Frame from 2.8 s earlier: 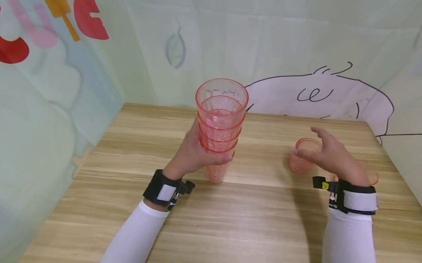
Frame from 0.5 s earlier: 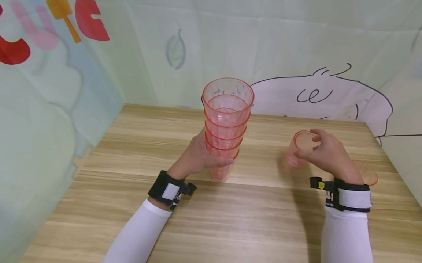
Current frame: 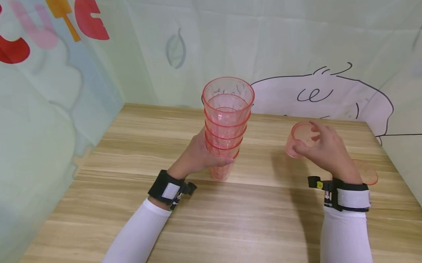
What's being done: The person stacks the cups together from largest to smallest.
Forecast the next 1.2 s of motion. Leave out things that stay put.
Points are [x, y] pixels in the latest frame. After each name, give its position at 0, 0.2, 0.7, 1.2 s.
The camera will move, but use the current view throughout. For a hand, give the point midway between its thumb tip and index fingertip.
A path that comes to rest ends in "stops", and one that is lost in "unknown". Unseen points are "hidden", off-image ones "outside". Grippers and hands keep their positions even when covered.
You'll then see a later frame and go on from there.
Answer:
translucent pink plastic cup: [302, 140] [302, 136] [304, 132] [309, 127]
right hand: [291, 132] [292, 130] [295, 128] [297, 124]

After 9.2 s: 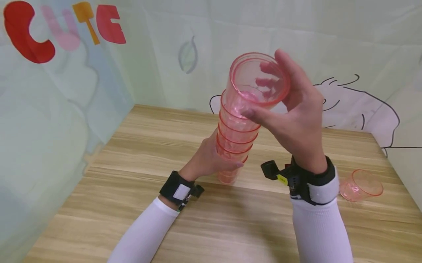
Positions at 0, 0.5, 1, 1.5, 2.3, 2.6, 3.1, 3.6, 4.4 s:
translucent pink plastic cup: [254, 86] [247, 94] stops
right hand: [252, 83] [244, 88] [244, 88] [240, 102] [244, 119] [244, 120] [245, 126] [254, 129] [265, 130]

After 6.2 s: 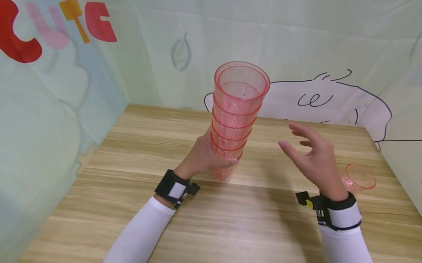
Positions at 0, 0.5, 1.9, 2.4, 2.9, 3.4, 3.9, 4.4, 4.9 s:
right hand: [275, 135] [280, 137] [306, 140] [309, 141] [314, 142] [321, 144] [327, 145] [330, 150] [329, 154]

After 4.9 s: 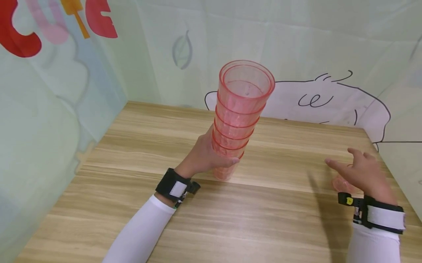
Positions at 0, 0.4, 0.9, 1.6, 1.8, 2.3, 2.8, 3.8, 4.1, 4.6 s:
small translucent pink plastic cup: [349, 180] [349, 180] [349, 180] [345, 172] [344, 167] [343, 156] [346, 147] [350, 134] [350, 133] [349, 131]
right hand: [329, 154] [327, 163] [328, 169] [333, 161] [335, 156] [333, 149] [333, 138] [334, 129] stops

